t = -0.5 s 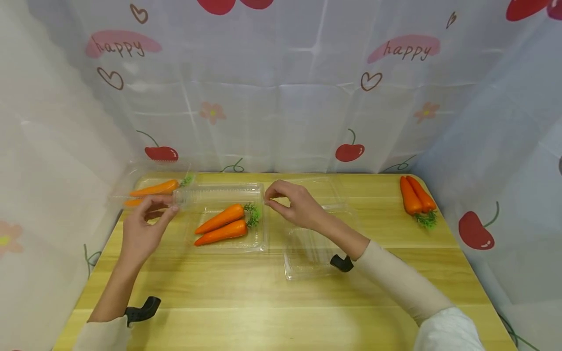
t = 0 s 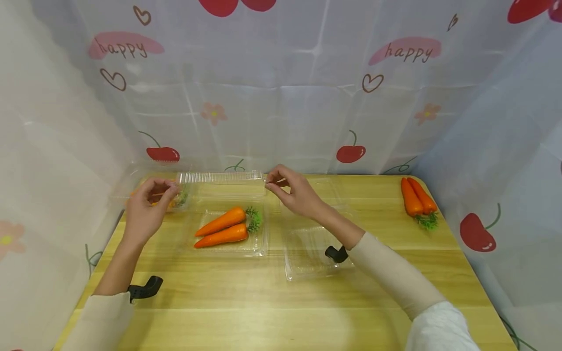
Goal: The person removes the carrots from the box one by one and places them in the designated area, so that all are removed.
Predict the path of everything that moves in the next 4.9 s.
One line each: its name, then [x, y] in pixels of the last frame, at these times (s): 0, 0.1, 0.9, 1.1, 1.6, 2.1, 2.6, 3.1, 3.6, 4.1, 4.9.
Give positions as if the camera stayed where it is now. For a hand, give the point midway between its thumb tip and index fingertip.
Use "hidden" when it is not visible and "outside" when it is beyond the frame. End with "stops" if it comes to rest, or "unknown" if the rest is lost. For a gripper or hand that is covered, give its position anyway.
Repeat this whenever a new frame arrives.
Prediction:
clear plastic clamshell box: [227, 217] [227, 216] [229, 208] [229, 209] [231, 215] [232, 219] [230, 221] [238, 221] stops
deep orange carrot with green top: [225, 220] [225, 220] [225, 220] [225, 220] [225, 220] [225, 220] [225, 220] [225, 220] [225, 220] [225, 232] [224, 235]
left hand: [178, 187] [179, 183] [190, 164] [194, 163] [199, 165] [204, 169] [209, 172] [211, 185] [202, 206] [193, 223] [194, 233]
right hand: [269, 185] [269, 182] [269, 165] [271, 164] [272, 170] [272, 175] [270, 180] [260, 204] [241, 222] [232, 224] [235, 233]

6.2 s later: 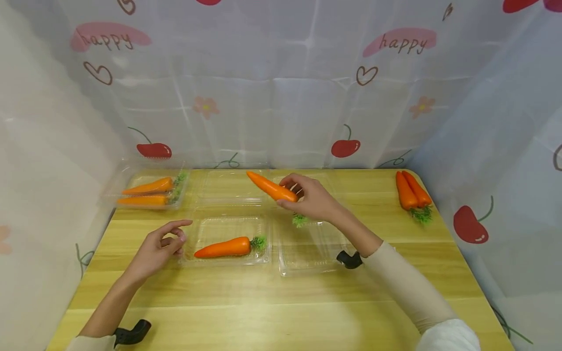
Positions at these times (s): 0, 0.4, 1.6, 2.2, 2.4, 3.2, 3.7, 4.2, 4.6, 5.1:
deep orange carrot with green top: [275, 189] [327, 177] [391, 185] [391, 185] [391, 185] [396, 188] stops
deep orange carrot with green top: [226, 248] [226, 248] [226, 248] [226, 248] [226, 248] [226, 248] [226, 248] [234, 245] [233, 245] [235, 239]
left hand: [192, 231] [195, 229] [205, 225] stops
right hand: [281, 196] [331, 182] [396, 186] [397, 189] [397, 190] [327, 189] [263, 234] [241, 246] [243, 248] [243, 240]

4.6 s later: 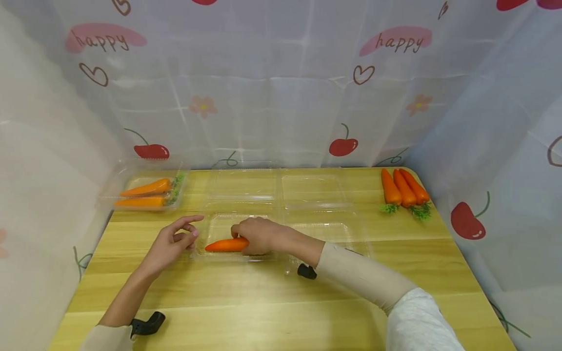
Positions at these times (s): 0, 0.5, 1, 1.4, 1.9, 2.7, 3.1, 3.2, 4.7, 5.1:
deep orange carrot with green top: [233, 245] [233, 237] [258, 209] [305, 189] [369, 177] [378, 182] [376, 185] [377, 185] [376, 192] [376, 192]
left hand: [203, 225] [203, 226] [203, 226] [203, 226] [203, 225] [202, 226] [201, 226] [202, 225] [131, 215] [105, 209]
right hand: [242, 248] [243, 240] [263, 215] [308, 192] [370, 178] [382, 182] [381, 188] [380, 188] [262, 189] [221, 197]

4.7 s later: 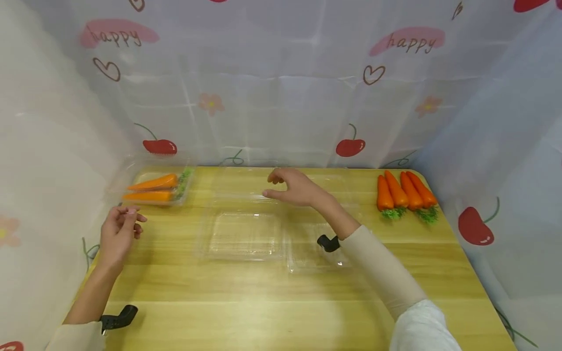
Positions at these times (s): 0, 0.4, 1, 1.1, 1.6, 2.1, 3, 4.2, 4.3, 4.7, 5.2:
clear plastic clamshell box: [153, 182] [153, 182] [153, 182] [152, 183] [152, 184] [149, 195] [152, 212] [154, 212] [153, 212] [152, 212] [148, 212]
light orange carrot with green top: [157, 182] [157, 182] [157, 182] [157, 182] [157, 184] [154, 196] [157, 212] [160, 212] [161, 213] [157, 215] [144, 226]
light orange carrot with green top: [151, 196] [151, 196] [151, 196] [151, 196] [150, 198] [149, 211] [151, 228] [157, 229] [158, 229] [154, 231] [134, 246]
left hand: [139, 210] [114, 203] [112, 195] [112, 195] [113, 199] [109, 214] [116, 235] [117, 236] [120, 236] [122, 235] [113, 231]
right hand: [269, 188] [228, 195] [186, 197] [184, 199] [186, 203] [190, 216] [196, 232] [196, 232] [194, 233] [187, 226] [184, 229]

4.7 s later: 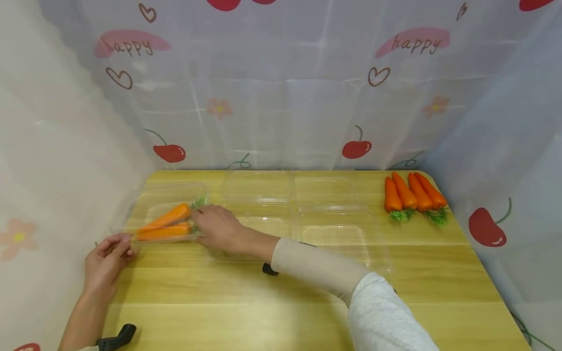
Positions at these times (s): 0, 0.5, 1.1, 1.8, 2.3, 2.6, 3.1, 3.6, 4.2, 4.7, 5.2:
light orange carrot with green top: [169, 216] [157, 227] [157, 227] [157, 227] [157, 227] [157, 227] [157, 227] [153, 235] [154, 237] [156, 237] [161, 233]
light orange carrot with green top: [167, 232] [159, 249] stops
left hand: [134, 237] [125, 234] [118, 235] [117, 237] [117, 241] [117, 242] stops
right hand: [196, 229] [194, 232] [175, 174] [211, 156] [211, 172] [208, 177] [185, 205] [169, 231] [176, 233] stops

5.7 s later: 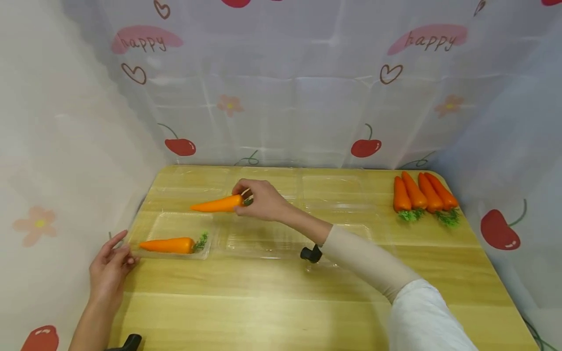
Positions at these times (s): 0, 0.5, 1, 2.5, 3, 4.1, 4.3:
light orange carrot with green top: [220, 205] [291, 182] [382, 197] [459, 245] [452, 241] stops
right hand: [236, 205] [308, 189] [396, 211] [471, 259] [430, 225] [225, 218] [203, 232]

